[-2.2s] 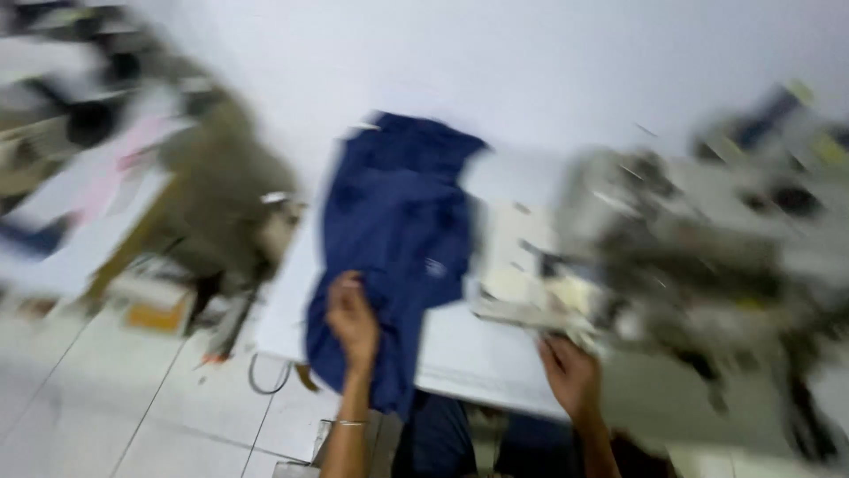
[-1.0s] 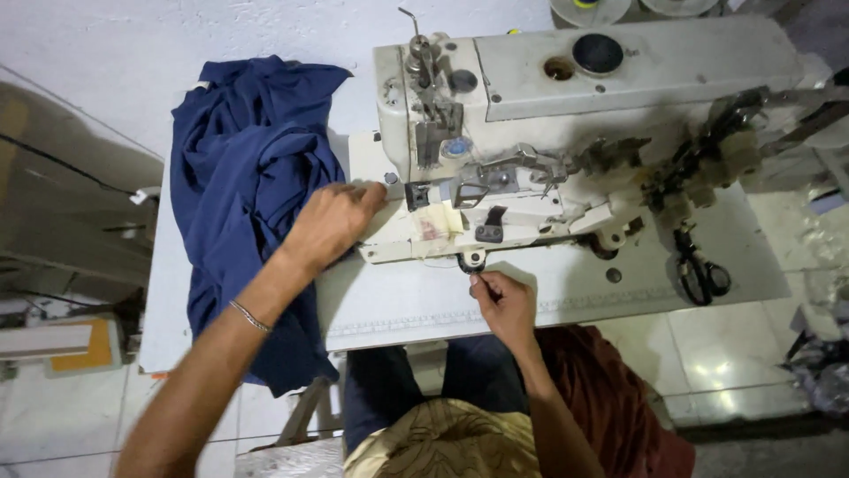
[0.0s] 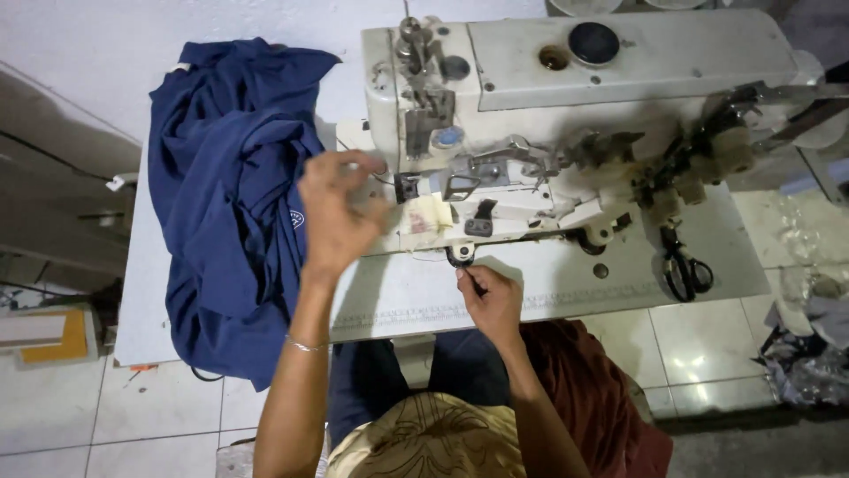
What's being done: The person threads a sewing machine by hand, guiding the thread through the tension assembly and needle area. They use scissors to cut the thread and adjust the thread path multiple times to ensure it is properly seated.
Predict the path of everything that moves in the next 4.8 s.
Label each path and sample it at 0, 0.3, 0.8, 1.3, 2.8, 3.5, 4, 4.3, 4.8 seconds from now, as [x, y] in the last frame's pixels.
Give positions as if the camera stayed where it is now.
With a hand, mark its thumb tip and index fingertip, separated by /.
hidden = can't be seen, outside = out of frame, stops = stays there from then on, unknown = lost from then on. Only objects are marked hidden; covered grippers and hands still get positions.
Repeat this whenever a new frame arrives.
thin dark sewing thread: [382, 179] [408, 182] [404, 185] hidden hidden hidden hidden hidden hidden
left hand: [379, 194]/[376, 175] [409, 191]/[399, 187] [388, 197]/[390, 198] [377, 428]/[372, 429] [370, 427]/[387, 420] [349, 351]/[354, 335] [323, 342]/[319, 327] [333, 338]/[326, 319] [580, 211]/[581, 194]
right hand: [460, 272]/[460, 277] [461, 271]/[460, 278] [428, 194]/[439, 207] [408, 236]/[396, 224] [398, 240]/[391, 224] [405, 245]/[401, 227] [403, 259]/[409, 230] [427, 265]/[438, 234] [528, 259]/[532, 251]

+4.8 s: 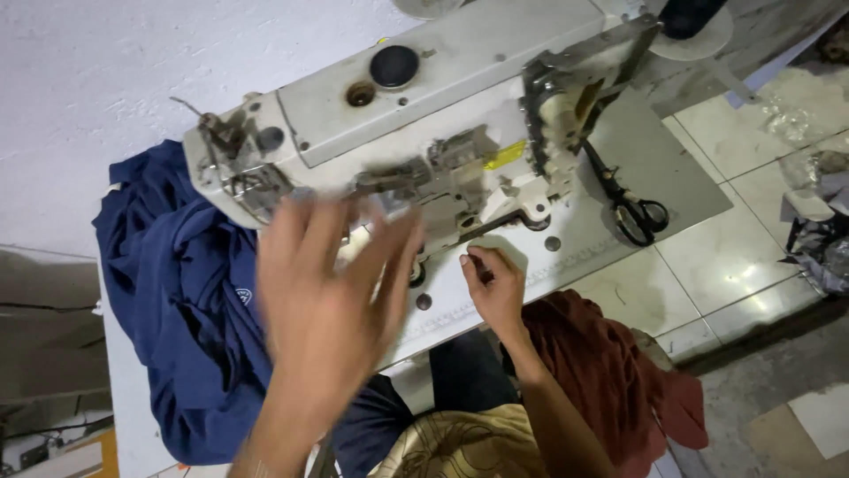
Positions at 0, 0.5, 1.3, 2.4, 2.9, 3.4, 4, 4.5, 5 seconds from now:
thin dark sewing thread: hidden [453, 171] [491, 237] [510, 131] [436, 124] [496, 158] [483, 171] [466, 151] [470, 143]
left hand: [407, 232]/[402, 217] [389, 191]/[414, 205] [501, 183]/[492, 187] [481, 135]/[502, 141] [410, 137]/[418, 121] [463, 162]/[465, 149] [465, 178]/[462, 159] [457, 155]/[439, 164] [465, 146]/[451, 151]
right hand: [464, 259]/[468, 250] [467, 261]/[468, 254] [493, 256]/[489, 248] [530, 117]/[533, 129] [449, 124]/[451, 124] [518, 157]/[516, 158] [498, 163]/[487, 174] [583, 213]/[582, 219] [580, 208]/[578, 217]

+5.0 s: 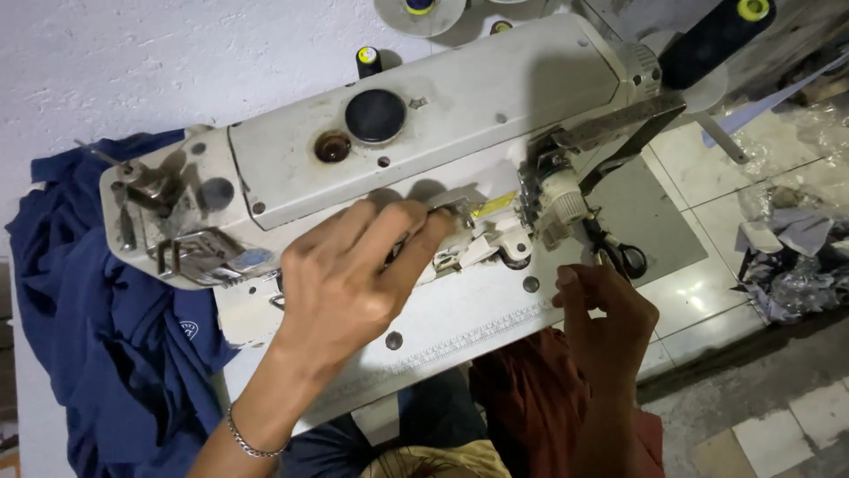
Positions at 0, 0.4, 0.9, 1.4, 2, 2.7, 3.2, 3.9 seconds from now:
thin dark sewing thread: [452, 215] [454, 217] [451, 217] [452, 217] [454, 214] [451, 215] [434, 400] [372, 399]
left hand: [446, 217]/[429, 223] [450, 222]/[424, 219] [442, 219]/[419, 228] [444, 216]/[424, 219] [441, 207]/[438, 215] [447, 220]/[438, 222] [423, 406]/[426, 387] [368, 409]/[360, 392]
right hand: [565, 270]/[562, 278] [554, 278]/[551, 282] [544, 283]/[533, 283] [535, 289]/[531, 291] [522, 304]/[519, 313] [520, 309]/[517, 315] [589, 203]/[611, 202] [527, 398]/[518, 420]

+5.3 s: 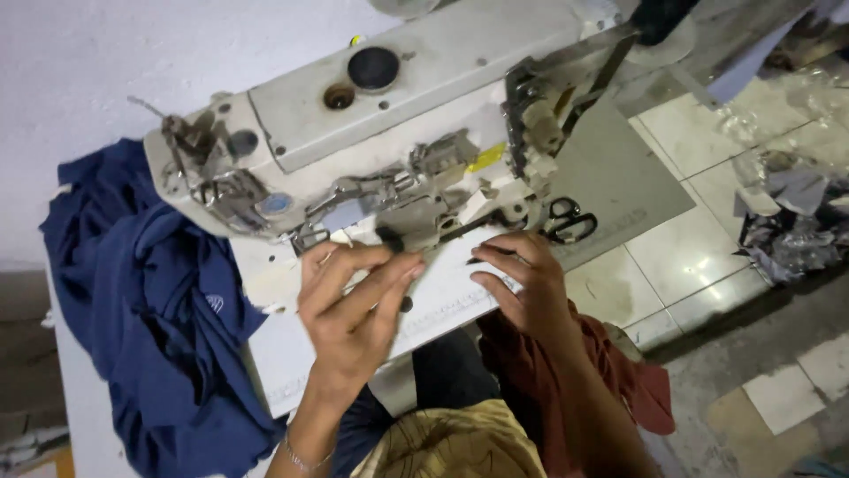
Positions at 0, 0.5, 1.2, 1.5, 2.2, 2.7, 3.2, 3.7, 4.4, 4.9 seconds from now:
thin dark sewing thread: [424, 259] [436, 267] [409, 159] [420, 155] [431, 147] stops
left hand: [414, 262]/[419, 259] [421, 273]/[428, 274] [396, 164]/[398, 160] [413, 160]/[414, 160] [432, 153]/[421, 157] [408, 145]/[421, 156] [413, 143]/[425, 143] [407, 151]/[423, 152] [413, 148]/[421, 159] [409, 154]/[426, 153]
right hand: [475, 274]/[474, 252] [443, 269]/[438, 274] [451, 244]/[448, 240] [441, 262]/[441, 259] stops

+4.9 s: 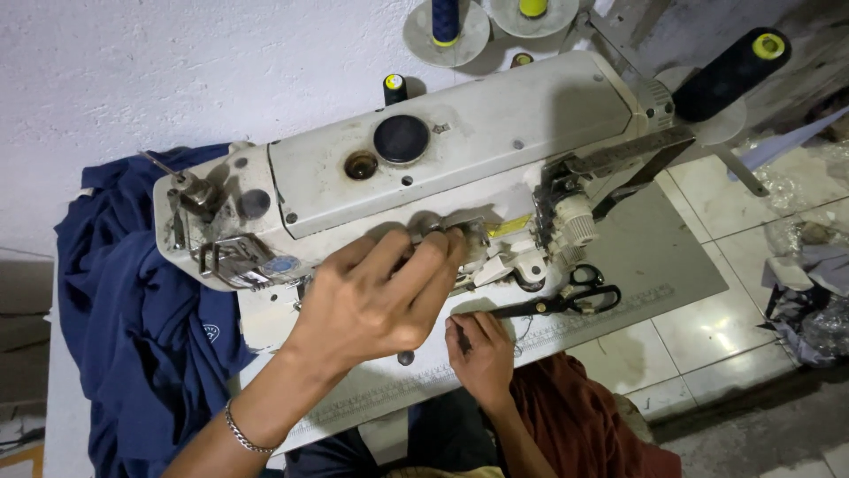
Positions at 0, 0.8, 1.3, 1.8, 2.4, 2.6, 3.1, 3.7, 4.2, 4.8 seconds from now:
left hand: [438, 240]/[456, 242] [461, 247]/[459, 222] [427, 220]/[423, 234] [451, 225]/[456, 223] [433, 240]/[436, 245] [439, 232]/[444, 246] [405, 229]/[449, 234] [442, 238]/[451, 236] [420, 232]/[447, 237] [429, 229]/[445, 237]

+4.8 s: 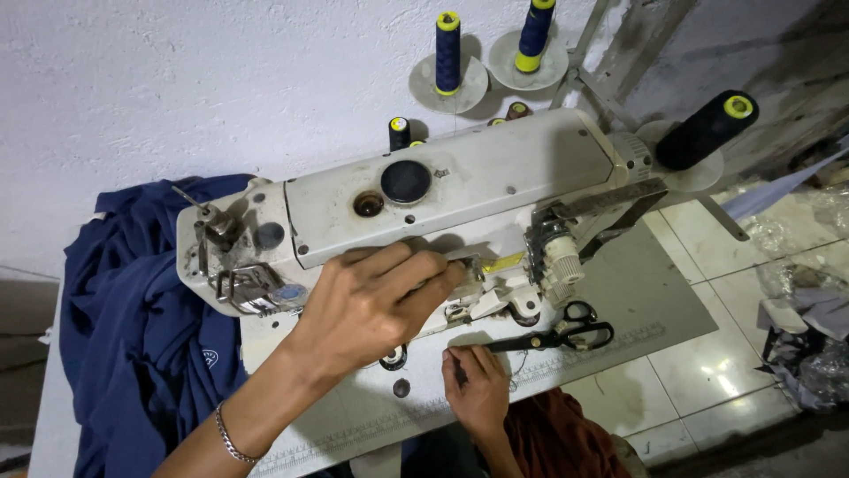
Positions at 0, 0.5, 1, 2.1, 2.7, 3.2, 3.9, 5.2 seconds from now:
left hand: [430, 267]/[445, 276] [436, 268]/[442, 278] [428, 265]/[439, 280] [398, 269]/[432, 278] [421, 267]/[430, 279] [421, 266]/[434, 278] [423, 257]/[444, 275] [421, 263]/[428, 280]

